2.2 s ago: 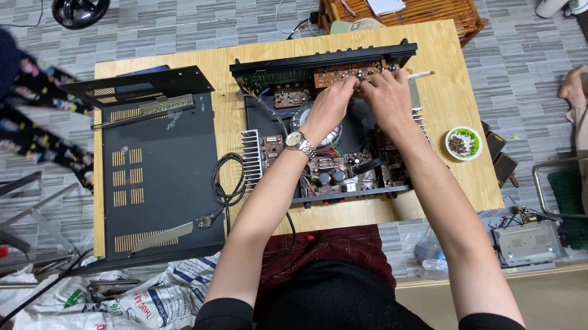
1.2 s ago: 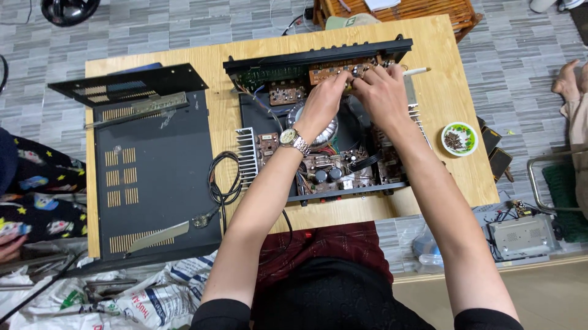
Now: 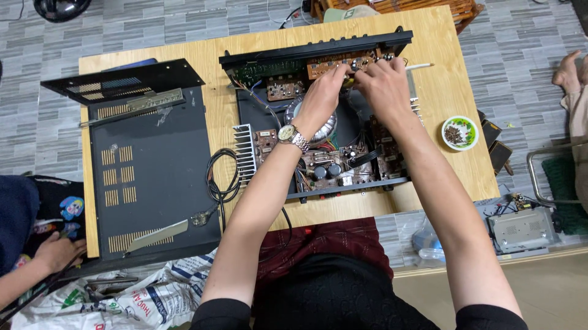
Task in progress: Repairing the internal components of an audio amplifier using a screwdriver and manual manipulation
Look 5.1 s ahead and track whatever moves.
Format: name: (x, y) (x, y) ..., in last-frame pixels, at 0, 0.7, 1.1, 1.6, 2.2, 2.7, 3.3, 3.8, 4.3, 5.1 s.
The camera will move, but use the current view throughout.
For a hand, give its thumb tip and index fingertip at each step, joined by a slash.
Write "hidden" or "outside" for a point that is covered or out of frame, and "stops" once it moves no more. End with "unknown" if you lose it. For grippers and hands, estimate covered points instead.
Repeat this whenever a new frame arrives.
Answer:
white toothbrush with yellow bristles: (406, 68) (407, 68) (406, 69) (407, 70) (408, 69) (360, 83) (361, 83) (355, 93) (352, 90) (362, 81)
left hand: (328, 89)/(350, 72) (327, 87)/(348, 73) (327, 87)/(349, 72) (333, 83)/(349, 73) (330, 83)/(348, 70) (335, 85)/(349, 72) (338, 86)/(346, 75) (334, 91)/(344, 84) (332, 88)/(338, 82) (339, 86)/(342, 78)
right hand: (355, 83)/(361, 80) (355, 85)/(360, 79) (354, 82)/(361, 79) (357, 84)/(367, 78) (350, 77)/(363, 76) (356, 85)/(357, 68) (354, 90)/(359, 78) (351, 97)/(356, 89) (354, 90)/(355, 97) (347, 81)/(345, 86)

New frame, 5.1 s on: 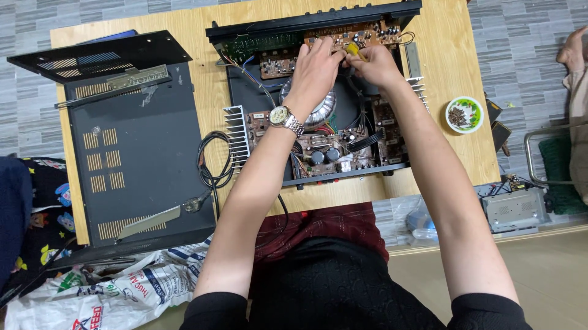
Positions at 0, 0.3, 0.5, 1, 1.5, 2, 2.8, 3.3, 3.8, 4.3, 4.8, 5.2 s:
left hand: (338, 62)/(340, 53) (335, 64)/(342, 51) (332, 67)/(340, 49) (341, 67)/(330, 61) (306, 50)/(298, 43) (316, 54)/(297, 48) (316, 54)/(305, 69) (317, 54)/(305, 68) (321, 53)/(304, 56) (345, 48)/(307, 37) (341, 53)/(306, 37) (339, 52)/(304, 36)

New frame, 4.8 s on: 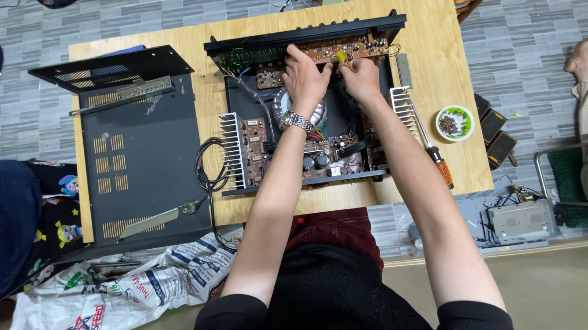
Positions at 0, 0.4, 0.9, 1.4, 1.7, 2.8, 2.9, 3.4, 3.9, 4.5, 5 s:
white toothbrush with yellow bristles: (350, 66) (351, 65) (360, 65) (356, 61) (363, 63) (355, 64) (354, 64) (356, 62) (356, 62) (361, 64) (356, 63)
right hand: (342, 65)/(341, 76) (342, 64)/(343, 76) (348, 63)/(350, 76) (343, 62)/(353, 69) (349, 67)/(349, 77) (341, 64)/(348, 76) (341, 65)/(347, 76) (341, 66)/(346, 74) (341, 65)/(350, 76) stops

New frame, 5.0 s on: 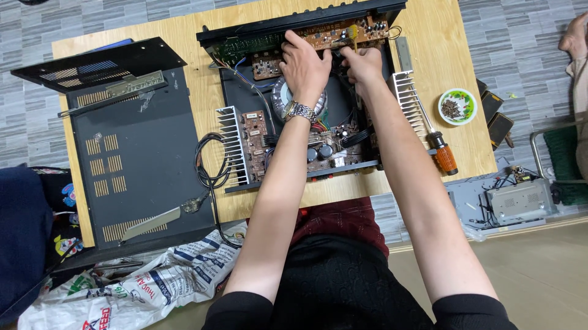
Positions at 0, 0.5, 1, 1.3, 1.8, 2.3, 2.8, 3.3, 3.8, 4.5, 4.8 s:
white toothbrush with yellow bristles: (356, 48) (353, 46) (352, 47) (352, 47) (352, 47) (353, 46) (353, 46) (352, 46) (352, 45) (373, 44) (351, 68)
left hand: (328, 49)/(294, 35) (328, 49)/(293, 36) (328, 49)/(295, 38) (327, 49)/(294, 36) (327, 49)/(293, 34) (328, 50)/(294, 34) (327, 49)/(293, 34) (327, 49)/(293, 33) (327, 49)/(296, 35) (344, 69)/(333, 47) (341, 86)/(342, 83)
right hand: (342, 50)/(351, 60) (342, 48)/(353, 57) (343, 50)/(356, 60) (342, 51)/(357, 60) (342, 50)/(358, 59) (342, 50)/(354, 59) (342, 51)/(355, 59) (342, 51)/(357, 59) (345, 50)/(351, 58) (366, 37)/(350, 41) (343, 60)/(333, 55)

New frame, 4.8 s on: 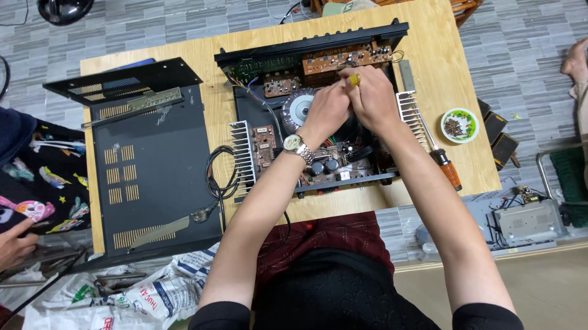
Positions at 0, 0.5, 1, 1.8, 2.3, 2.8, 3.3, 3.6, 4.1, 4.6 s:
white toothbrush with yellow bristles: (356, 87) (337, 74) (334, 87) (326, 90) (323, 90) (322, 90) (322, 88) (322, 87) (324, 85) (327, 83)
left hand: (347, 104)/(348, 101) (344, 76)/(343, 72) (370, 100)/(356, 112) (365, 94)/(351, 103) (371, 98)/(362, 94) (368, 96)/(359, 94) (369, 97)/(360, 95) (370, 97)/(359, 94) (363, 98)/(353, 97) (362, 98)/(351, 97)
right hand: (350, 80)/(340, 75) (353, 95)/(356, 92) (363, 115)/(367, 115) (353, 119)/(356, 119) (345, 115)/(349, 116) (344, 120)/(349, 117) (342, 128)/(348, 123) (343, 127)/(349, 123) (347, 120)/(353, 116) (345, 116)/(350, 112)

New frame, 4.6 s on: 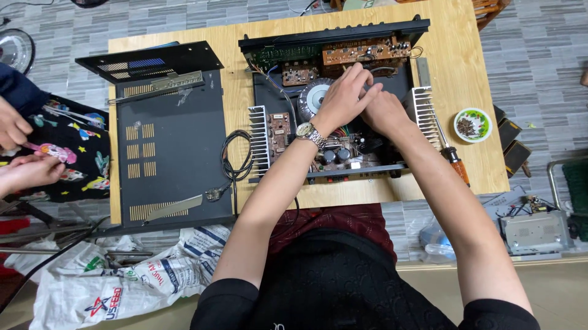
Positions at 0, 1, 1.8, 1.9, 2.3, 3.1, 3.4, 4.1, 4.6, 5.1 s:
white toothbrush with yellow bristles: (346, 72) hidden hidden hidden hidden (358, 89) (356, 84) (375, 101) (455, 90) (421, 85)
left hand: (380, 87)/(368, 86) (367, 80)/(362, 83) (366, 80)/(362, 82) (366, 80)/(363, 82) (365, 82)/(361, 83) (334, 73)/(326, 60) (337, 73)/(326, 58) (337, 74)/(326, 59) (338, 74)/(327, 60) (334, 73)/(331, 70)
right hand: (360, 107)/(365, 104) (358, 109)/(367, 105) (357, 110)/(365, 99) (359, 117)/(366, 103) (358, 106)/(364, 91) (361, 115)/(359, 88) (360, 105)/(357, 77) (387, 133)/(378, 107) (471, 113)/(461, 90) (436, 102)/(426, 83)

